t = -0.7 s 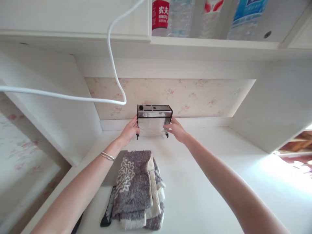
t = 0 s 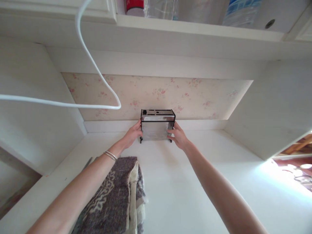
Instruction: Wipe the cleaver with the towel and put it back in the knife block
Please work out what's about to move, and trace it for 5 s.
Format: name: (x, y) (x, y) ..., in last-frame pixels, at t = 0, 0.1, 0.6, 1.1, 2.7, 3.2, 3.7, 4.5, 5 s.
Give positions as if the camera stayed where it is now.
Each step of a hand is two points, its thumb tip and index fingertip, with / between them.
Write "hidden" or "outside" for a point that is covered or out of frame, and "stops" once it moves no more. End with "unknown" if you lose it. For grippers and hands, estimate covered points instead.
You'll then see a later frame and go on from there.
steel knife block with black frame: (157, 125) (158, 125) (153, 132) stops
gray-brown patterned towel: (115, 198) (115, 198) (115, 198) (117, 200) (166, 176) (140, 195) (141, 189) (184, 165) (172, 175)
cleaver with dark handle: (70, 205) (70, 205) (70, 205) (70, 205) (135, 171) (145, 167) (154, 163) (148, 193) (114, 169)
left hand: (142, 135)/(145, 118) (142, 135)/(144, 118) (131, 142)/(135, 133) (76, 222)/(85, 210) (136, 212)/(136, 199) unknown
right hand: (169, 131)/(169, 120) (169, 131)/(169, 120) (169, 142)/(170, 132) outside/(93, 216) (179, 169)/(154, 164) (145, 206)/(140, 188) (136, 196)/(142, 179) (188, 164)/(184, 159) unknown

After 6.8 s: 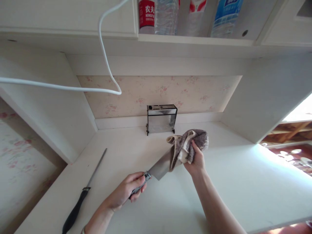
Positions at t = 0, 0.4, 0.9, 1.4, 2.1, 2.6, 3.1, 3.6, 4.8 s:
gray-brown patterned towel: (188, 146) (186, 146) (151, 169) (168, 157) (193, 146) (180, 152) (166, 159) (196, 146) hidden
cleaver with dark handle: (158, 169) (144, 147) (158, 143) (151, 165) (141, 154) (156, 144) (152, 169) (162, 172) hidden
left hand: (145, 176)/(148, 185) (139, 173)/(138, 169) (146, 183)/(148, 171) (147, 184)/(154, 177) (137, 171)/(139, 164) (142, 170)/(147, 180) (145, 176)/(149, 184) (144, 179)/(143, 190) unknown
right hand: (190, 142)/(187, 138) (197, 142)/(190, 140) (155, 166)/(151, 162) (168, 150)/(166, 149) (201, 143)/(196, 138) unknown

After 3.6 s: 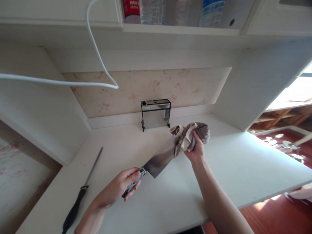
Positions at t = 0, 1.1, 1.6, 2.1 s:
gray-brown patterned towel: (190, 137) hidden hidden (147, 158)
cleaver with dark handle: (157, 163) hidden (185, 182) (178, 167)

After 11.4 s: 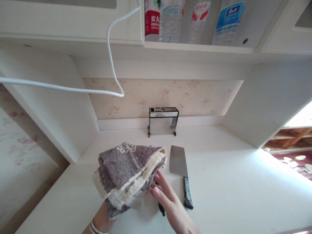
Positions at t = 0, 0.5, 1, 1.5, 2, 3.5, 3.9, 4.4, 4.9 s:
gray-brown patterned towel: hidden (165, 184) (202, 184) (231, 183) (227, 177) stops
cleaver with dark handle: (181, 170) (181, 170) (181, 170) (181, 170) (181, 170) (182, 97) (175, 99) (174, 97) (180, 99)
right hand: (157, 189)/(156, 171) (170, 170)/(168, 163) unknown

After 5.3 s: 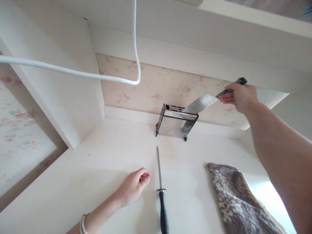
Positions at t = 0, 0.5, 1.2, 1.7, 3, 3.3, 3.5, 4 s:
cleaver with dark handle: (207, 101) (195, 107) stops
honing steel with black handle: (161, 190) (161, 190) (161, 190) (164, 185) (190, 76) (184, 74) (182, 74) (184, 99)
left hand: (150, 177)/(151, 179) (150, 178)/(151, 180) (156, 192)/(165, 197) (171, 191)/(169, 198) (213, 69)/(194, 73) (199, 67)/(187, 74) (197, 68)/(186, 71) (193, 97)/(189, 97)
right hand: (225, 89)/(225, 91) (199, 98)/(200, 99) (198, 110)/(201, 106) (195, 163)/(191, 162) (201, 165)/(195, 164) stops

